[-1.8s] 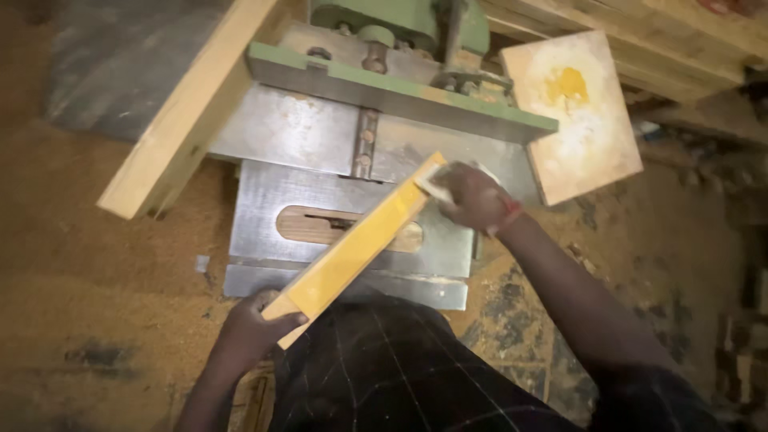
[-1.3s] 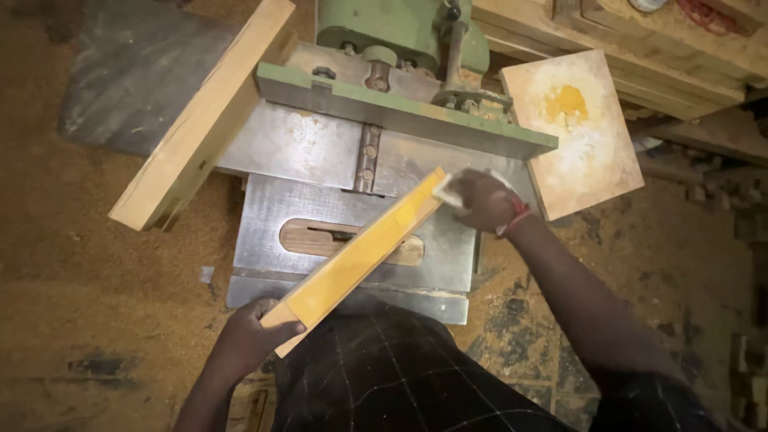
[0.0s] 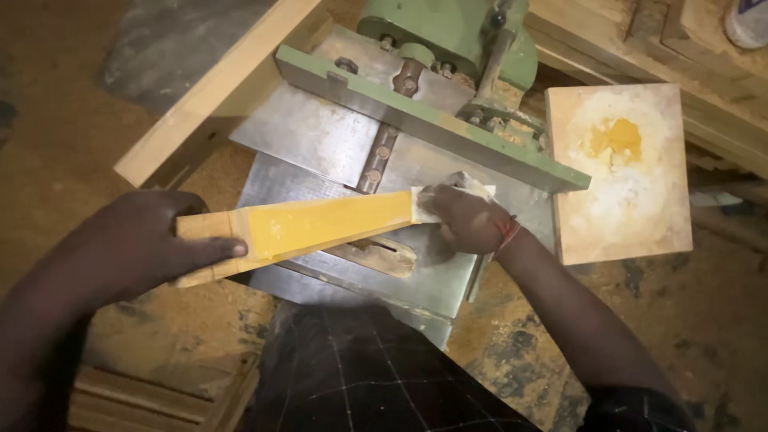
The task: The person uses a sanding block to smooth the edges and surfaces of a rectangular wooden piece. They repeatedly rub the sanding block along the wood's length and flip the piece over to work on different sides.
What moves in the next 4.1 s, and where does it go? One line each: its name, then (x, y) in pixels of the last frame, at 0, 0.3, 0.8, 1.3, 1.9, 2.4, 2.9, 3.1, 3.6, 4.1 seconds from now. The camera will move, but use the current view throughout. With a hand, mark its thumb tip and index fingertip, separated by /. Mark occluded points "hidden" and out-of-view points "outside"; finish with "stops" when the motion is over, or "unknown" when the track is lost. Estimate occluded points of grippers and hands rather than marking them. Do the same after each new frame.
yellow-coated wooden piece with tenon end: (306, 228) (314, 233) (348, 230) (345, 239) (354, 269) (361, 273) (353, 262) (358, 260) (349, 262) (361, 261)
small flat white sanding block / scraper: (434, 203) (447, 203) (479, 229) (464, 262) (387, 274) (415, 245) (365, 294) (344, 334) (307, 356) (346, 285)
left hand: (237, 251)/(194, 250) (240, 259)/(197, 248) (277, 254)/(225, 224) (267, 254)/(240, 262) (296, 335)/(290, 313) (301, 361)/(304, 327) (303, 353)/(307, 315) (305, 352)/(308, 308) (298, 332)/(302, 303) (303, 316)/(304, 302)
right hand: (444, 225)/(421, 204) (457, 224)/(437, 202) (474, 248)/(468, 205) (467, 276)/(455, 256) (380, 303)/(378, 268) (399, 252)/(428, 234) (342, 299)/(364, 295) (324, 342)/(347, 336) (300, 392)/(325, 350) (337, 308)/(343, 278)

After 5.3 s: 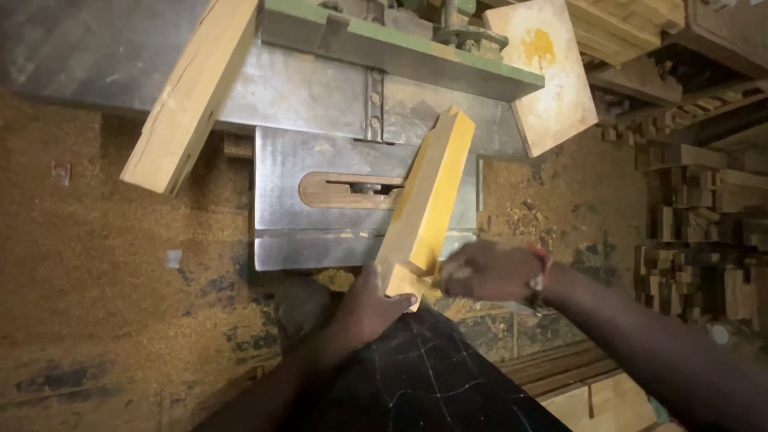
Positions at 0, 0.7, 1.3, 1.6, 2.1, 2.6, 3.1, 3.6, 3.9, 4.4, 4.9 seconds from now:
yellow-coated wooden piece with tenon end: (426, 204) (412, 210) (421, 191) (539, 131) (505, 138) (477, 144) (440, 151) (344, 210) (382, 198) (456, 190) (458, 184)
small flat white sanding block / scraper: (446, 278) (467, 243) (489, 182) (502, 182) (483, 164) (489, 173) (461, 175) (448, 183) (446, 188) (452, 192) (460, 200)
left hand: (414, 297)/(383, 265) (363, 271)/(351, 254) (357, 191)/(315, 175) (548, 52)/(536, 6) unknown
right hand: (446, 290)/(443, 281) (481, 263)/(471, 255) (513, 197)/(499, 193) (514, 196)/(504, 191) (492, 184)/(489, 184) (504, 193)/(495, 188) (483, 195)/(464, 183) (468, 198)/(449, 189) (454, 203)/(448, 186) (450, 208)/(445, 182) (461, 218)/(454, 192)

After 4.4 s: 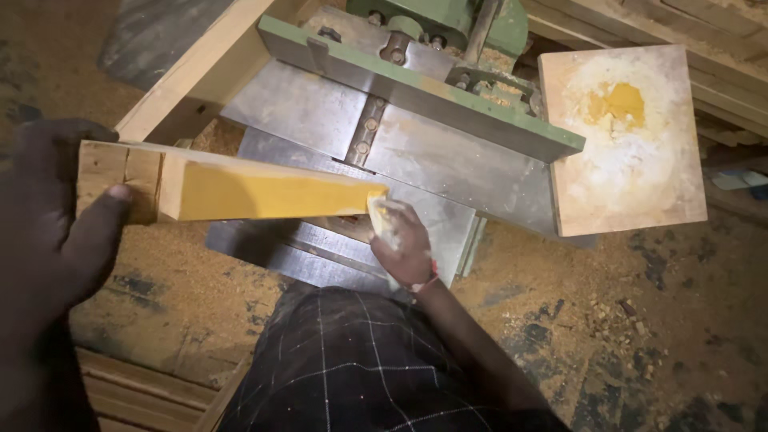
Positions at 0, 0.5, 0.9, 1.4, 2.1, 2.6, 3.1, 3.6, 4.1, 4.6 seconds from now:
yellow-coated wooden piece with tenon end: (234, 188) (242, 183) (245, 180) (252, 183) (275, 240) (289, 269) (293, 256) (284, 287) (140, 398) (163, 363)
small flat white sanding block / scraper: (384, 220) (395, 231) (405, 219) (395, 248) (415, 252) (439, 229) (461, 224) (468, 201) (344, 177) (219, 273)
left hand: (123, 180)/(99, 142) (123, 166)/(105, 128) (141, 163)/(133, 117) (174, 173)/(150, 122) (160, 275)/(185, 227) (165, 297)/(231, 292) (225, 301)/(258, 234) (155, 340)/(190, 257) outside (182, 385)/(177, 361)
right hand: (377, 235)/(379, 207) (394, 252)/(387, 220) (402, 243)/(390, 212) (401, 270)/(390, 229) (429, 273)/(423, 251) (448, 245)/(439, 234) (464, 246)/(458, 239) (482, 221)/(479, 207) (366, 194)/(358, 191) (230, 285)/(226, 273)

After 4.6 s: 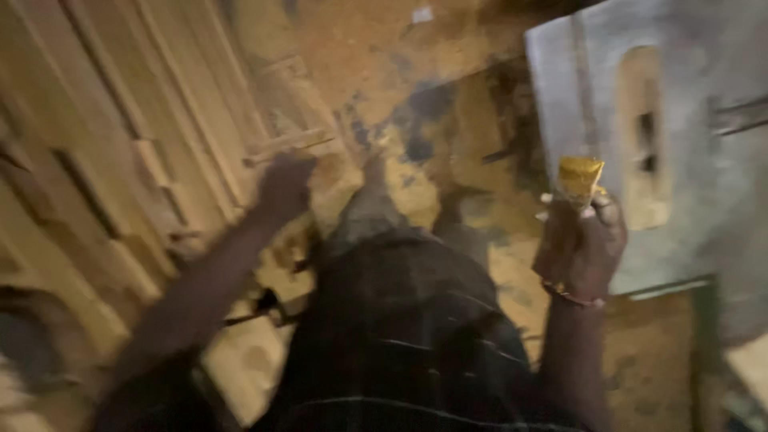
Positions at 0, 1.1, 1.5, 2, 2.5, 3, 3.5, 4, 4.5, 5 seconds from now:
yellow-coated wooden piece with tenon end: (294, 150) (280, 206) hidden hidden hidden hidden hidden hidden hidden hidden
grooved wooden piece with mortise slots: hidden hidden hidden outside (665, 5) (554, 105) (640, 173) (669, 192) (662, 210) (653, 219)
small flat white sanding block / scraper: (580, 181) (483, 178) (519, 193) (629, 246) (601, 206) (662, 228) (633, 217) (573, 199) (571, 214) (604, 217)
left hand: (300, 189)/(314, 164) (333, 218)/(332, 214) (366, 199)/(361, 173) outside (557, 91)/(560, 44) (429, 157)/(442, 111) (516, 178)/(538, 148) (514, 201)/(533, 179) (516, 215)/(538, 203) (513, 219)/(530, 207)
right hand: (590, 207)/(583, 188) (490, 193)/(484, 183) (517, 215)/(524, 195) (623, 259)/(624, 245) (599, 221)/(591, 216) (654, 247)/(653, 234) (632, 240)/(623, 226) (553, 217)/(585, 186) (554, 225)/(572, 198) (583, 229)/(601, 204)

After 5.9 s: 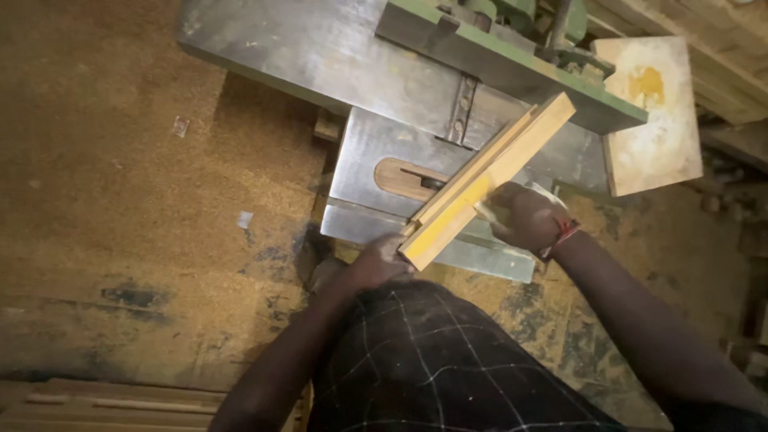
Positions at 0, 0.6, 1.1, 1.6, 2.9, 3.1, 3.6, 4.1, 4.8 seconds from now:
grooved wooden piece with mortise slots: (486, 180) (477, 163) (480, 186) (479, 184) (445, 196) (445, 189) (446, 186) (444, 188) (442, 197)
small flat white sanding block / scraper: (494, 205) (438, 213) (435, 282) (469, 241) (468, 199) (457, 196) (464, 185) (473, 173) (506, 143)
left hand: (410, 269)/(413, 241) (412, 267)/(417, 250) (398, 243)/(404, 225) (393, 271)/(394, 262) (388, 205)/(380, 196) (405, 195)/(396, 181) (412, 195)/(404, 190) (412, 193)/(415, 190) (396, 199)/(396, 196)
right hand: (489, 216)/(487, 194) (430, 212)/(448, 219) (428, 289)/(438, 273) (479, 248)/(473, 249) (474, 220)/(462, 193) (462, 216)/(454, 188) (468, 208)/(458, 180) (474, 190)/(464, 166) (506, 165)/(498, 140)

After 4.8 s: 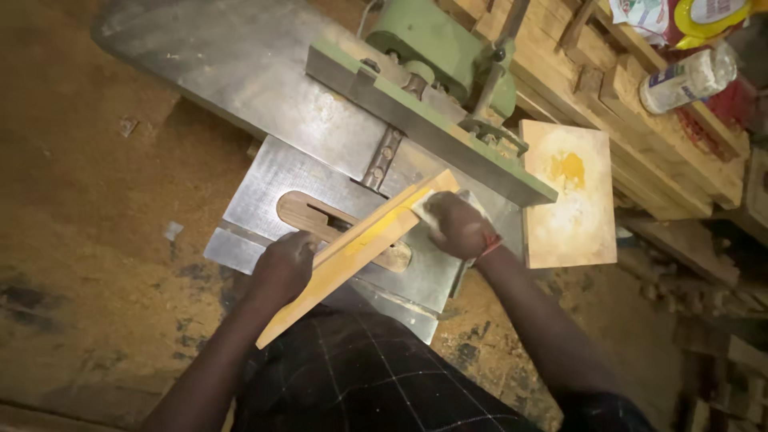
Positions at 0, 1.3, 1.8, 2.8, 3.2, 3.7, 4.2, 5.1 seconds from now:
grooved wooden piece with mortise slots: (358, 250) (352, 251) (357, 252) (371, 255) (370, 246) (360, 242) (368, 239) (376, 240)
small flat white sanding block / scraper: (432, 208) (447, 177) (405, 229) (398, 303) (403, 271) (377, 243) (369, 234) (328, 284)
left hand: (308, 245)/(312, 242) (277, 249)/(283, 240) (293, 240)/(298, 231) (351, 278)/(333, 263) (275, 335)/(250, 299) (274, 331)/(262, 292) (284, 334)/(297, 306) (287, 339)/(301, 323)
right hand: (429, 228)/(425, 204) (440, 178)/(451, 185) (389, 229)/(413, 238) (411, 304)/(400, 304) (403, 286)/(399, 264) (373, 269)/(375, 240) (355, 235)/(376, 239) (325, 314)/(326, 279)

